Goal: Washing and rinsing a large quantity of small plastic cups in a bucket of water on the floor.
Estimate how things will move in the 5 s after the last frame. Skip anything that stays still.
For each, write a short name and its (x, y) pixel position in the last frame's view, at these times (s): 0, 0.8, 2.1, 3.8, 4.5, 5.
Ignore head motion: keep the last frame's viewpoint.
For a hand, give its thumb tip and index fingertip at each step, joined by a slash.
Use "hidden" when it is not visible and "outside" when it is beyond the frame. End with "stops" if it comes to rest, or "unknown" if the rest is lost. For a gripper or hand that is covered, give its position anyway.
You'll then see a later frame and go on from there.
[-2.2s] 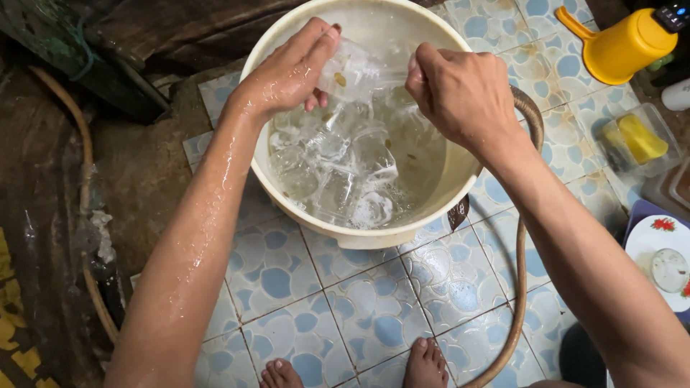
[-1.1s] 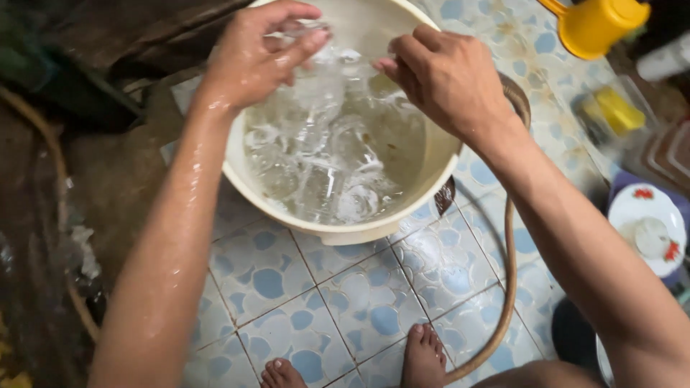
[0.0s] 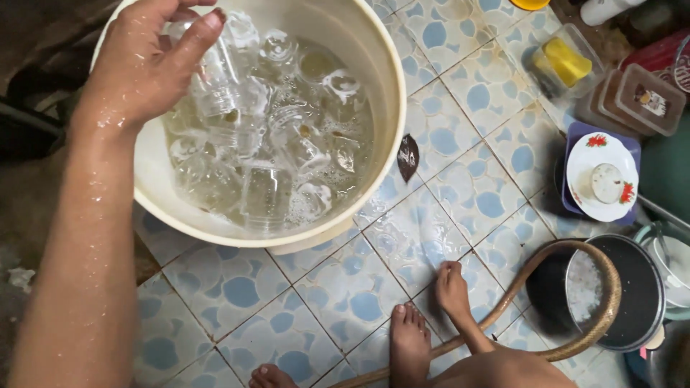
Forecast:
brown rubber hose: (577, 246) (591, 247) (622, 237) (518, 247) (481, 283) (479, 223)
small clear plastic cup: (211, 75) (215, 77) (223, 111) (221, 73) (263, 136) hidden
left hand: (213, 26)/(212, 5) (217, 33)/(211, 10) (231, 88)/(223, 66) (211, 25)/(220, 30) (283, 128)/(275, 89) (277, 153)/(279, 105)
right hand: (444, 270)/(444, 268) (461, 257)/(464, 249) (482, 211)/(486, 204) (371, 263)/(369, 257) (391, 138)/(403, 125) (308, 97)/(315, 93)

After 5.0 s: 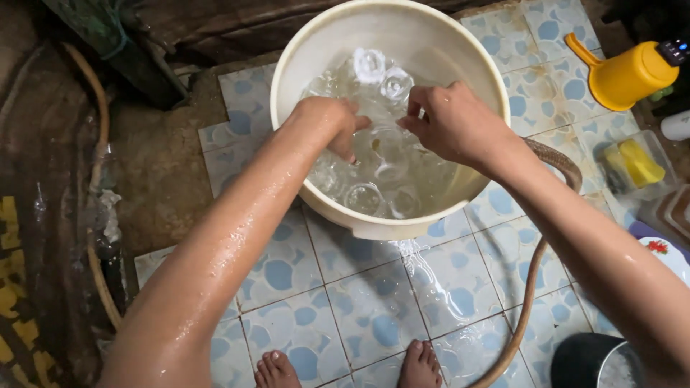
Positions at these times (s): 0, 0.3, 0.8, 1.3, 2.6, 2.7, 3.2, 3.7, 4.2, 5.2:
brown rubber hose: (533, 275) (534, 278) (533, 277) (533, 275) (534, 266) (532, 266) (523, 258) stops
small clear plastic cup: hidden hidden hidden hidden (358, 114) (354, 109) (364, 92) (364, 88) (369, 96) (370, 106)
left hand: (354, 164)/(367, 126) (362, 151)/(349, 133) (344, 106)/(349, 75) (341, 88)/(345, 90) (333, 138)/(360, 92) (326, 130)/(353, 80) (341, 121)/(356, 71) (339, 129)/(359, 64) (361, 130)/(367, 74) (344, 142)/(373, 83)
right hand: (411, 122)/(416, 121) (413, 118)/(417, 117) (410, 112)/(427, 116) (425, 105)/(436, 106) (447, 92)/(458, 102) (453, 90)/(457, 83) (449, 88)/(450, 66) stops

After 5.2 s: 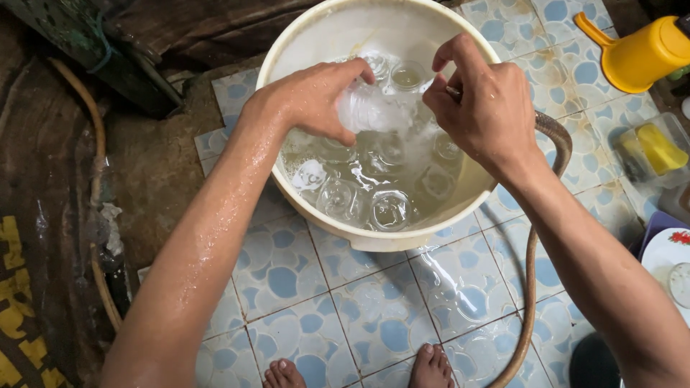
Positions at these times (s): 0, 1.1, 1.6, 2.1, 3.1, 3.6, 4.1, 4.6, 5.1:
small clear plastic cup: (364, 108) (364, 107) (366, 97) (362, 97) (359, 90) (358, 85) (362, 86) (360, 85) (366, 80)
left hand: (339, 146)/(366, 84) (349, 145)/(360, 96) (357, 135)/(364, 76) (348, 148)/(364, 75) (346, 130)/(367, 69) (316, 79)/(364, 55) (348, 123)/(369, 62) (362, 115)/(363, 63) (368, 84)/(367, 61)
right hand: (445, 86)/(444, 63) (442, 85)/(445, 62) (444, 84)/(447, 61) (446, 78)/(450, 59) (441, 82)/(448, 62) (443, 81)/(448, 63) (445, 80)/(450, 59) (452, 75)/(455, 59) (450, 74)/(457, 61)

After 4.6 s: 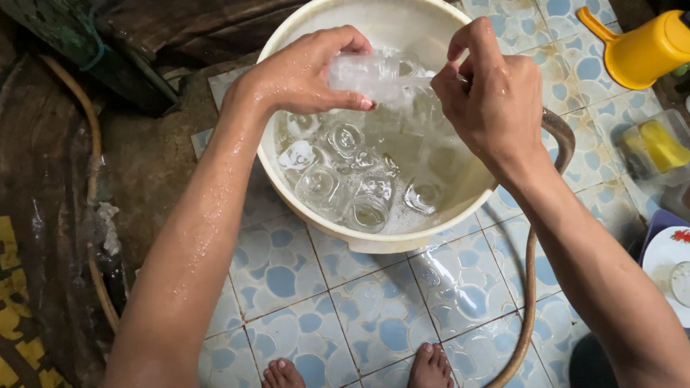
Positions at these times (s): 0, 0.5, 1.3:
left hand: (363, 110)/(364, 56) (370, 77)/(368, 54) (367, 28)/(373, 43)
right hand: (456, 69)/(460, 52) (454, 68)/(462, 54) (445, 77)/(451, 65)

